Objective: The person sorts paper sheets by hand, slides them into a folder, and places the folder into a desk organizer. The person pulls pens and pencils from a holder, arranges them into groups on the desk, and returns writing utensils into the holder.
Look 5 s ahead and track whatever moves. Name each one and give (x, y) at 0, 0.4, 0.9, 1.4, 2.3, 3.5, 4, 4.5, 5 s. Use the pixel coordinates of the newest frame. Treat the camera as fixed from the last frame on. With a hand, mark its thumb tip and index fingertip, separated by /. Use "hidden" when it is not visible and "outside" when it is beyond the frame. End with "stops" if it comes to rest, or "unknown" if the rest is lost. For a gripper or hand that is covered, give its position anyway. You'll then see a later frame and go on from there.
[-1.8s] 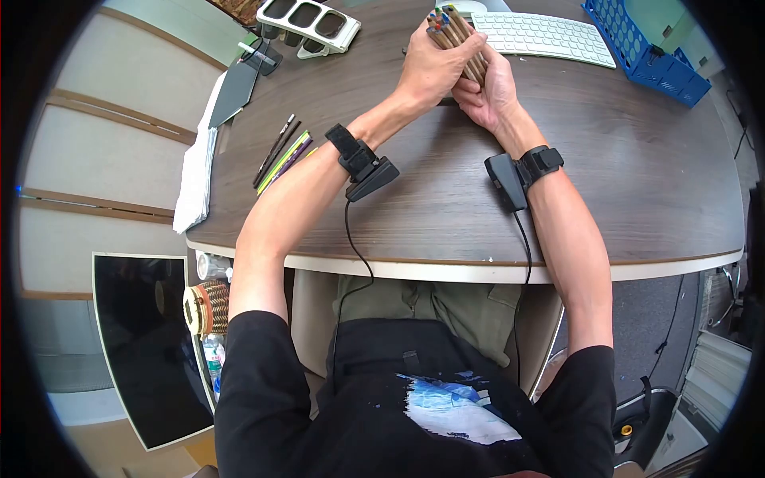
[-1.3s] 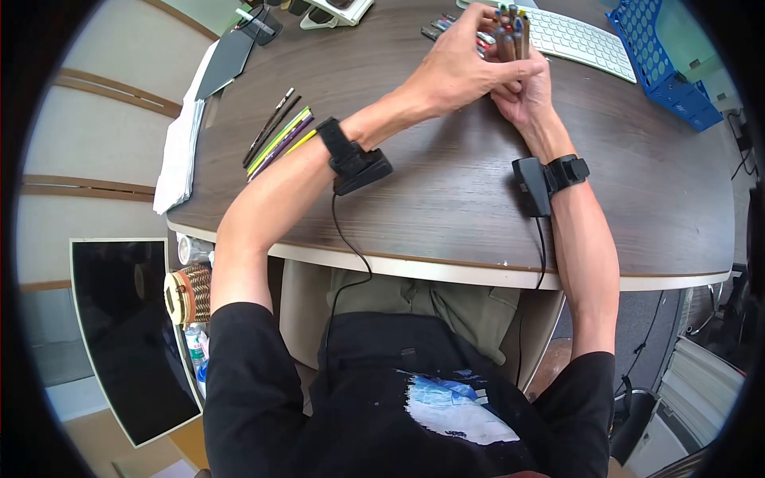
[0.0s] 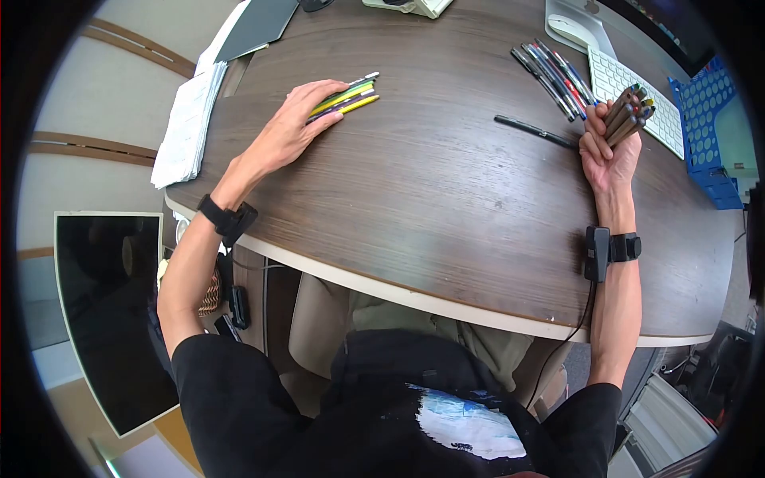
bunch of brown wooden pencils: (624, 118) (622, 118) (625, 121) (630, 130) outside outside outside outside hidden
bunch of yellow, green, purple and black pencils: (335, 103) (382, 94) (374, 101) stops
left hand: (338, 116)/(343, 86) (396, 108)/(407, 75) (509, 117)/(515, 120) (472, 121)/(484, 123) (476, 126)/(483, 128) (470, 126)/(477, 127) (471, 127)/(477, 129) stops
right hand: (616, 107)/(597, 109) (616, 107)/(597, 108) (619, 105)/(600, 109) (614, 104)/(602, 114) outside outside outside outside/(535, 15) (531, 81)/(559, 56)

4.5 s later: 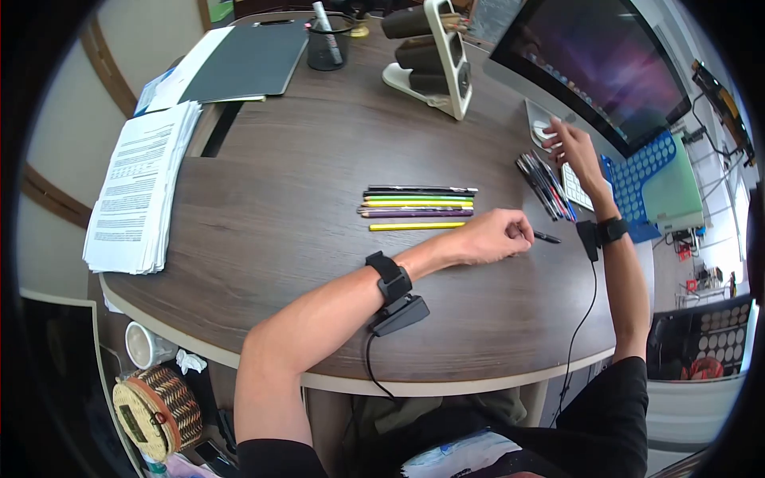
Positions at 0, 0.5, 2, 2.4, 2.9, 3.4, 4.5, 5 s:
bunch of red, blue and black pens: (545, 185) (542, 181) (575, 174) (573, 186) (546, 230) (562, 215) (525, 234) (513, 216)
black pen: (540, 235) (540, 235) (540, 235) (540, 235) (549, 236) (558, 236) hidden hidden
left hand: (531, 246)/(528, 243) (531, 247)/(526, 245) (530, 248)/(525, 246) (529, 248)/(525, 246) (529, 248)/(526, 246) (541, 238)/(527, 220) (537, 225)/(533, 231) (520, 198)/(521, 208)
right hand: (554, 119)/(546, 135) (541, 196)/(555, 171) (564, 164)/(565, 160) (555, 184)/(555, 181) (534, 243)/(549, 236) (554, 214)/(549, 221) (522, 237)/(514, 232) (541, 203)/(502, 233)

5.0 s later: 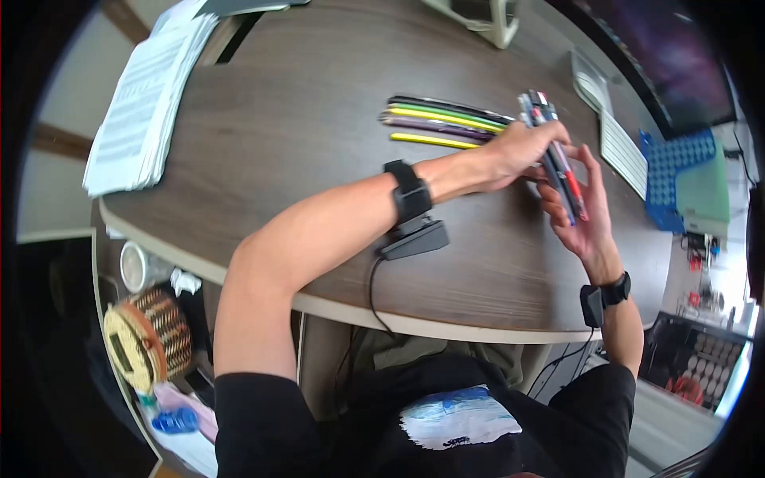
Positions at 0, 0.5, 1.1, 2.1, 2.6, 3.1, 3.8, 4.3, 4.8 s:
bunch of red, blue and black pens: (555, 155) (551, 138) (581, 69) outside outside stops
left hand: (566, 134)/(565, 146) (580, 138)/(576, 131) (571, 164)/(562, 134) (563, 178)/(564, 174) (562, 178)/(563, 175) (563, 181)/(564, 178) (569, 172)/(569, 163) (514, 177)/(528, 120) (477, 157)/(485, 117)
right hand: (587, 148)/(541, 170) (583, 140)/(558, 149) (600, 79)/(587, 82) outside/(547, 5) outside (608, 116)/(581, 109) (600, 130)/(581, 138) (599, 134)/(581, 145) (597, 136)/(578, 145)

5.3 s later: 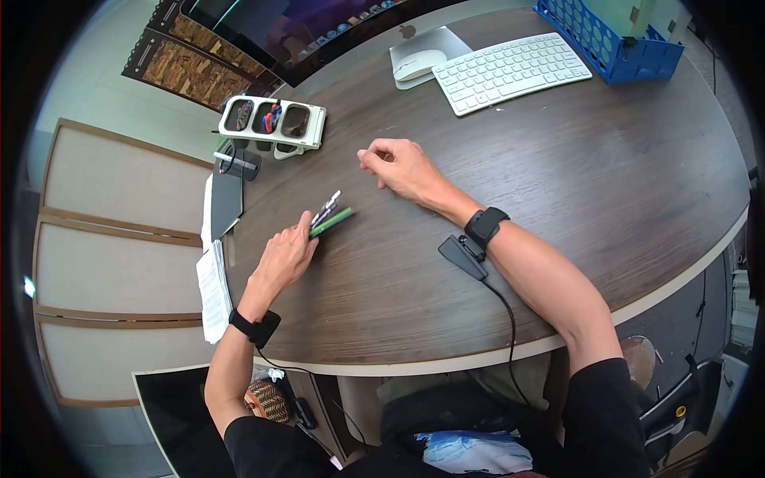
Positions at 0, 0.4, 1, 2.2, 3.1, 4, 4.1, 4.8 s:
bunch of yellow, green, purple and black pencils: (313, 228) (350, 184) (372, 165) (366, 161) (355, 105) (312, 112) (307, 118) (303, 124)
left hand: (314, 241)/(307, 223) (347, 203)/(338, 178) (357, 187)/(344, 166) (300, 177)/(322, 180) (318, 189)/(322, 184) stops
right hand: (361, 153)/(369, 170) (357, 153)/(366, 160) (375, 131)/(386, 148) (378, 128)/(382, 143) (358, 93)/(366, 102) (298, 96)/(313, 100) (292, 103)/(308, 107) (365, 118)/(376, 118)

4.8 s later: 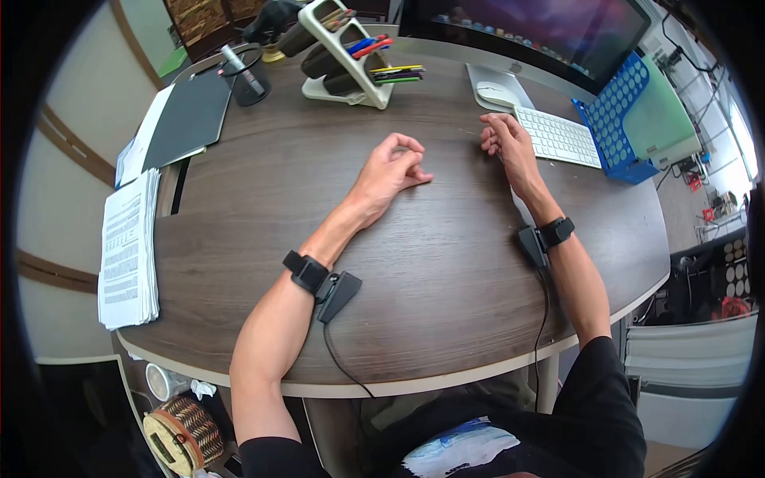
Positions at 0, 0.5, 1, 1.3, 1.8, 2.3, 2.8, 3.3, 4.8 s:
white computer mouse: (497, 93) (497, 93) (495, 94) (488, 89) (481, 126) (477, 133) (470, 132) (474, 129) (495, 89)
right hand: (491, 115)/(481, 119) (513, 118)/(505, 115) (500, 104)/(500, 84) (489, 98)/(494, 80) (502, 114)/(470, 119) (500, 120)/(468, 127) (485, 145)/(469, 122) (474, 154)/(477, 114) (516, 122)/(526, 111)

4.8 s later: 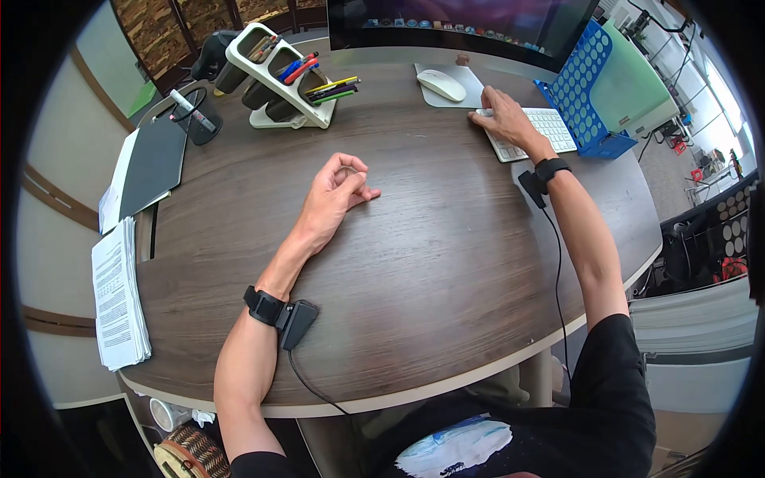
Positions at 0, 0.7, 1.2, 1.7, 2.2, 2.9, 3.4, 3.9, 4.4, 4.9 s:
white keyboard: (530, 131) (543, 127) (575, 126) (549, 149) (527, 148) (505, 139) (491, 129) (493, 121) (485, 117) (485, 117)
right hand: (469, 116)/(480, 101) (526, 116)/(530, 102) (623, 115)/(618, 91) (612, 154)/(608, 116) (564, 197)/(555, 165) (465, 161)/(467, 132) (452, 178)/(451, 129) (444, 154)/(449, 115) (438, 135)/(439, 118) (442, 139)/(429, 153)

